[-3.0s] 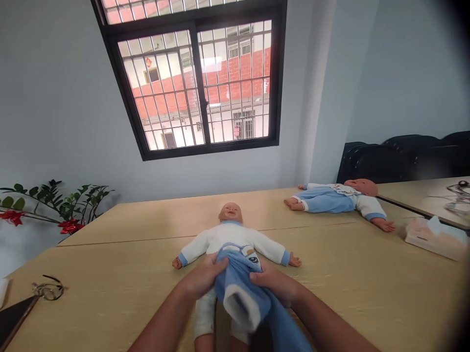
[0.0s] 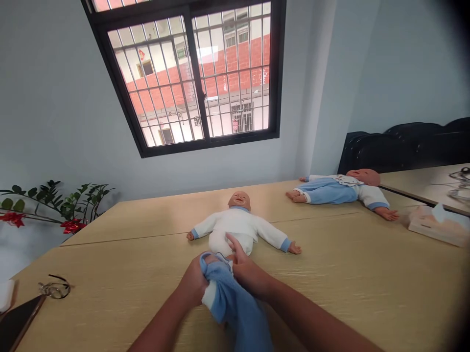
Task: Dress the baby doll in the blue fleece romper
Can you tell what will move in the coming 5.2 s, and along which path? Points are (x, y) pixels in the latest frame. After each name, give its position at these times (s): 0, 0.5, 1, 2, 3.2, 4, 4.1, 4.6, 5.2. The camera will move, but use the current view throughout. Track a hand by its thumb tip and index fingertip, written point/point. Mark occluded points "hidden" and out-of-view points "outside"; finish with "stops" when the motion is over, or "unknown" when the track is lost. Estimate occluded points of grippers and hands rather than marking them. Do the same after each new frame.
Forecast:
baby doll in white bodysuit: (235, 229) (236, 225) (235, 224) (238, 222) (239, 222) (245, 222) (245, 223) (243, 231) (242, 229)
blue fleece romper: (234, 301) (242, 315) (232, 294) (225, 288) (230, 268) (246, 251) (247, 254) (250, 275) (244, 272)
left hand: (226, 276)/(227, 273) (232, 298)/(237, 301) (208, 254)/(210, 251) (215, 265)/(215, 239) (202, 258)/(200, 262) (208, 303)/(201, 306) (210, 313)/(203, 317) (226, 339)/(220, 337) (236, 245)/(235, 229)
right hand: (220, 263)/(226, 234) (225, 258)/(227, 234) (218, 261)/(215, 260) (219, 253)/(220, 249) (236, 243)/(237, 247) (257, 224)/(252, 224) (256, 225)/(251, 225) (252, 234)/(244, 233) (246, 241)/(247, 231)

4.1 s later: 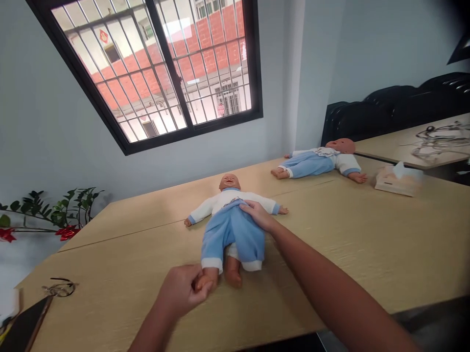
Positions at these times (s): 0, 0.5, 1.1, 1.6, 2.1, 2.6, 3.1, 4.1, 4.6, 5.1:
baby doll in white bodysuit: (231, 203) (227, 210) (227, 209) (227, 209) (227, 209) (227, 209) (227, 209) (227, 209) (226, 214) (224, 216)
blue fleece romper: (234, 230) (234, 247) (230, 245) (232, 247) (229, 248) (226, 239) (225, 240) (227, 240) (224, 249) (235, 264)
left hand: (205, 283)/(199, 287) (218, 300)/(213, 299) (220, 223)/(221, 210) (228, 230)/(228, 217) (233, 239)/(237, 222) (221, 219)/(230, 212) (220, 213)/(226, 210) (228, 226)/(228, 225) (226, 239)/(232, 239) (244, 256)/(246, 257)
right hand: (239, 204)/(235, 204) (234, 212)/(227, 212) (230, 219)/(231, 210) (234, 215)/(226, 205) (229, 210)/(227, 213) (231, 216)/(226, 216) (230, 222)/(222, 218) (242, 216)/(247, 223) (243, 231)/(240, 215) (240, 211)/(236, 197)

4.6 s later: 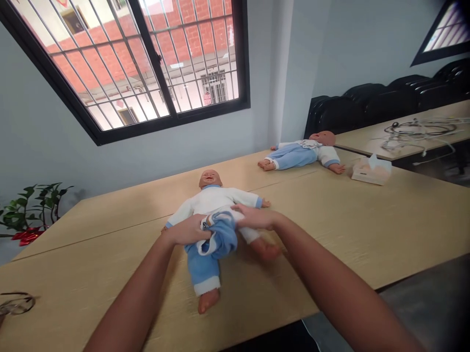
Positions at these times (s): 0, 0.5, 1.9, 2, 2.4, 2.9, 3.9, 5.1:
baby doll in white bodysuit: (213, 207) (211, 210) (214, 203) (214, 203) (213, 201) (215, 201) (217, 205) (204, 211)
blue fleece romper: (211, 244) (223, 260) (231, 232) (230, 227) (226, 224) (229, 216) (228, 224) (229, 229)
left hand: (213, 234)/(220, 233) (232, 251)/(234, 251) (229, 239)/(226, 213) (229, 239)/(219, 209) (219, 223)/(212, 214) (225, 236)/(217, 226) (268, 272)/(265, 249) (209, 240)/(213, 226)
right hand: (231, 224)/(228, 207) (228, 204)/(224, 189) unknown

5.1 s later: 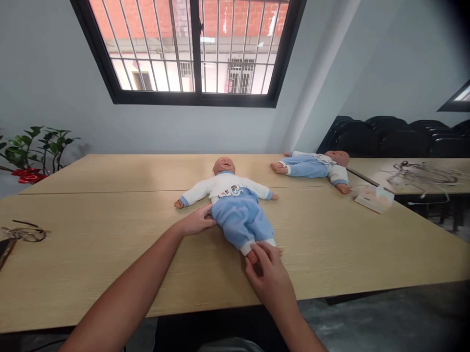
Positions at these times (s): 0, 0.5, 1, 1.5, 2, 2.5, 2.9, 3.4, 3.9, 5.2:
baby doll in white bodysuit: (229, 194) (230, 193) (232, 198) (231, 199) (230, 201) (229, 200) (228, 199) (222, 200) (215, 202) (218, 207)
blue fleece romper: (239, 216) (241, 216) (243, 214) (240, 220) (239, 221) (237, 226) (233, 223) (221, 223) (209, 227) (206, 229)
left hand: (222, 221)/(225, 210) (227, 225)/(229, 218) (217, 210)/(218, 210) (217, 208)/(215, 201) (223, 240)/(226, 245) (213, 260)/(215, 263) (206, 258)/(207, 254) (182, 259)/(176, 242) (200, 277)/(194, 261) (171, 290)/(172, 279)
right hand: (250, 257)/(251, 245) (247, 253)/(249, 239) (265, 249)/(272, 247) (237, 281)/(249, 276) (217, 281)/(224, 288) (217, 283)/(225, 281) (226, 276)/(225, 282) (240, 223)/(238, 220) (234, 219)/(234, 222) (245, 214)/(252, 216)

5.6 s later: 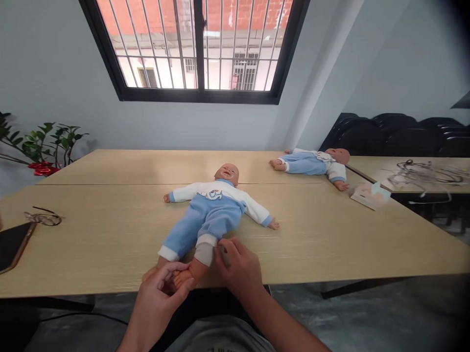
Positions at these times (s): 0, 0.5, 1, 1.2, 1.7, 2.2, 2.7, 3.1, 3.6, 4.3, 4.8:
baby doll in white bodysuit: (218, 198) (220, 199) (226, 203) (230, 204) stops
blue fleece romper: (207, 219) (211, 221) (221, 223) (228, 228) (227, 229) (225, 230) (223, 227) (226, 230) stops
left hand: (192, 276)/(187, 269) (215, 285)/(212, 273) (220, 252)/(225, 248) (196, 203)/(198, 202) (208, 206)/(205, 206) (211, 209)/(207, 204) (209, 204)/(210, 205) (204, 201)/(204, 198) (204, 202)/(203, 202) (204, 204)/(202, 204) (201, 200)/(199, 197)
right hand: (219, 251)/(218, 247) (231, 260)/(230, 264) (251, 244)/(251, 225) (258, 229)/(254, 216) (220, 201)/(216, 200) (214, 206)/(213, 200) (222, 201)/(210, 196) (226, 205)/(219, 197) (227, 203)/(223, 200) (227, 205)/(223, 198) (198, 184)/(198, 188)

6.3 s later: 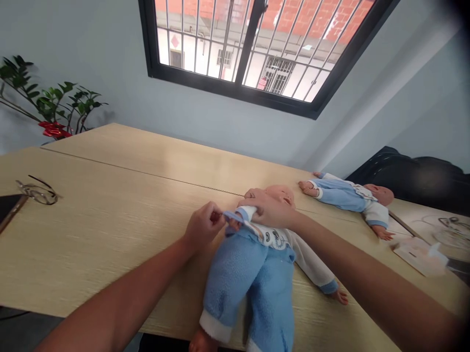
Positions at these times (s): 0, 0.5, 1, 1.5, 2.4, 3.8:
baby doll in white bodysuit: (263, 235) (260, 238) (256, 234) (250, 230) (258, 223) (259, 226)
blue fleece romper: (253, 274) (251, 278) (247, 276) (244, 269) (240, 255) (248, 259)
left hand: (223, 216)/(218, 217) (226, 218)/(218, 219) (223, 214)/(217, 222) (226, 222)/(219, 235) (209, 195)/(203, 210) (225, 205)/(222, 199)
right hand: (249, 215)/(238, 217) (229, 218)/(230, 225) (231, 211)/(240, 220) (219, 202)/(229, 207) (261, 196)/(261, 199) (284, 244)/(279, 250)

